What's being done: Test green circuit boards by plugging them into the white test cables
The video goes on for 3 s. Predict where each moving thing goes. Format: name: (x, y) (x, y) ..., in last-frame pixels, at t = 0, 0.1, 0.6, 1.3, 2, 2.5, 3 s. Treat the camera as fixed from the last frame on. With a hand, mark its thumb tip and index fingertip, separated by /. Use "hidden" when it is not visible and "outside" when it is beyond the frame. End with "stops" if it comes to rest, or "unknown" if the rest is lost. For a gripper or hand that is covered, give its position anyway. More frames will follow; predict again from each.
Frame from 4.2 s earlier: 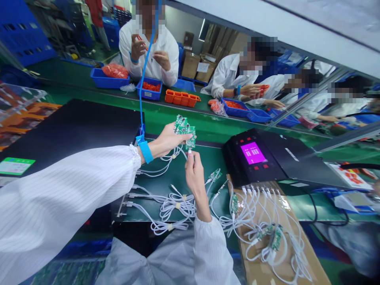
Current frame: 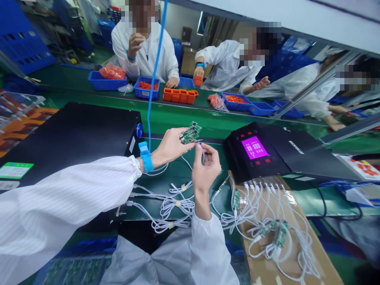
stack of green circuit boards: (190, 132) (190, 132) (192, 135) (191, 134) (189, 131) (174, 122) (168, 117)
green circuit board: (195, 141) (195, 141) (193, 140) (191, 138) (192, 136) (193, 141) (178, 149)
white test cable: (202, 155) (202, 155) (203, 154) (200, 152) (201, 145) (195, 150) (185, 154)
left hand: (195, 142)/(189, 143) (195, 142)/(190, 143) (195, 145)/(188, 147) (194, 142)/(186, 147) (197, 140)/(190, 142) (183, 136)/(177, 132) (183, 125)/(178, 125)
right hand: (199, 146)/(199, 145) (199, 146)/(199, 145) (202, 146)/(200, 143) (199, 142)/(196, 142) (188, 152)/(194, 145) (195, 153)/(194, 151) (190, 156)/(186, 154)

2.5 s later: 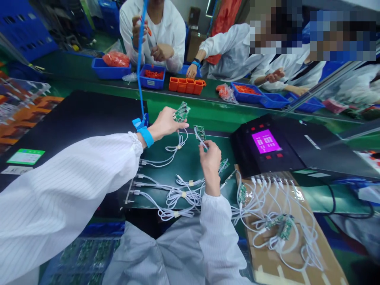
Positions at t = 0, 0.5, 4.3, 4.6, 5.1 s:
stack of green circuit boards: (182, 112) (176, 106) (167, 98) (169, 98) (170, 100)
green circuit board: (200, 133) (184, 141) hidden hidden hidden
white test cable: (202, 142) (191, 146) hidden hidden hidden
left hand: (191, 127)/(185, 123) (192, 116)/(186, 116) (178, 100)/(170, 96) (181, 103)/(174, 98) (179, 106)/(174, 101)
right hand: (202, 146)/(200, 144) (196, 149)/(192, 146) (177, 116)/(175, 120) stops

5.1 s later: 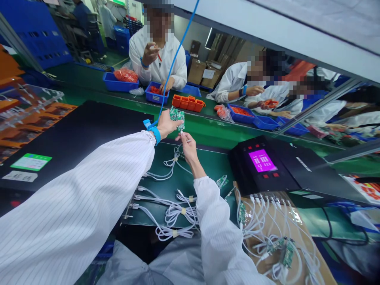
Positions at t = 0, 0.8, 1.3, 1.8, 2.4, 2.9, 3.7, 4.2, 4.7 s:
stack of green circuit boards: (175, 116) (174, 109) (175, 113) (179, 122) (181, 126) (182, 128) (185, 131) (184, 127) (186, 129)
green circuit board: (180, 123) (185, 124) (184, 127) (185, 130) (185, 131) (185, 132) (186, 134) (186, 131) (189, 134)
left hand: (183, 122)/(179, 117) (180, 117)/(175, 111) (182, 123)/(179, 122) (180, 131)/(177, 131) (180, 135)/(177, 134) (180, 136)/(176, 134) (182, 139)/(179, 138) (184, 137)/(178, 137) unknown
right hand: (182, 132)/(179, 137) (187, 135)/(183, 137) (188, 133)/(183, 138) (186, 134)/(183, 141) (185, 136)/(185, 136) (184, 136)/(183, 136) (186, 137)/(185, 137) (187, 137)/(188, 137) (190, 138)/(189, 138)

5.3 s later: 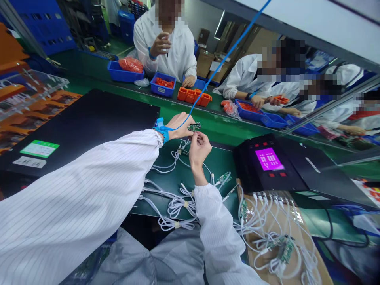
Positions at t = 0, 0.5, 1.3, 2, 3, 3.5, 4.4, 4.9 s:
stack of green circuit boards: (194, 126) (189, 121) (181, 114) (185, 133) (194, 142) (201, 145) (202, 145) (204, 144)
green circuit board: hidden hidden hidden (190, 143) (192, 152) (193, 157) hidden hidden
green circuit board: (195, 129) (192, 128) hidden hidden hidden hidden (167, 133) (167, 133)
white test cable: (178, 152) (178, 152) (174, 159) (179, 162) stops
right hand: (196, 132)/(194, 133) (193, 132)/(191, 132) (165, 140)/(161, 138) (193, 148)/(193, 148) (211, 200)/(212, 201) (213, 190)/(213, 188) (212, 182)/(209, 179) (215, 179)/(209, 182)

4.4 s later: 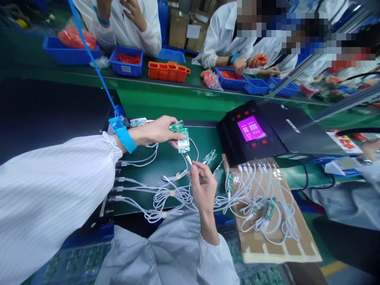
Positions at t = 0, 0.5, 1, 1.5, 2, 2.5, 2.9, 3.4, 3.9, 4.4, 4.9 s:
stack of green circuit boards: (178, 128) (179, 126) (179, 126) (180, 127) (179, 129) (180, 125) (180, 124) (180, 123) (178, 123) (184, 131) (190, 139)
green circuit board: (183, 142) (186, 141) (188, 140) (188, 139) (186, 141) (190, 136) (191, 136) (191, 136) (191, 136) (196, 139) (199, 146)
left hand: (189, 138)/(183, 126) (190, 137)/(184, 129) (192, 136)/(186, 128) (192, 138)/(186, 130) (191, 143)/(185, 131) (191, 135)/(184, 130) (192, 135)/(182, 132) (193, 133)/(183, 131) (190, 130)/(183, 132) (198, 137)/(188, 136) (199, 144)/(196, 145)
right hand: (193, 166)/(191, 163) (195, 162)/(190, 166) (196, 161)/(190, 167) (193, 160)/(187, 163) (191, 160)/(185, 164) (218, 179)/(215, 181) (197, 189)/(198, 202) (198, 212)/(195, 209) (204, 204)/(199, 191) (212, 162)/(214, 160) (207, 157)/(206, 150)

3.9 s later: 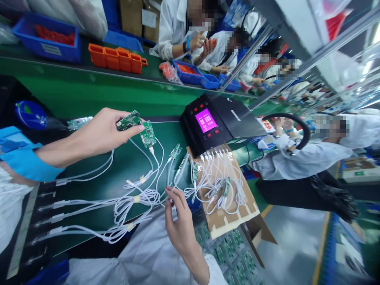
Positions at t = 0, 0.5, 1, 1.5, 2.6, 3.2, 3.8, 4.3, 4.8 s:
stack of green circuit boards: (129, 121) (136, 130) (146, 139) (146, 140) (147, 142) (151, 141) (152, 143) (151, 143) (118, 124)
green circuit board: (148, 135) (152, 138) (154, 145) (154, 145) (153, 142) (154, 143) (155, 144) (154, 144) (130, 132)
left hand: (145, 128)/(139, 131) (153, 135)/(144, 135) (155, 143)/(153, 143) (154, 143)/(154, 144) (152, 144)/(154, 147) (153, 144)/(154, 148) (157, 144)/(156, 153) (154, 146)/(155, 152) (126, 132)/(115, 135)
right hand: (171, 202)/(165, 190) (172, 159)/(175, 156) (165, 156)/(164, 148) (161, 153)/(160, 150) (159, 148)/(156, 147) (161, 148)/(159, 145) (165, 146)/(162, 144) (163, 146)/(159, 145) (133, 140)/(132, 137)

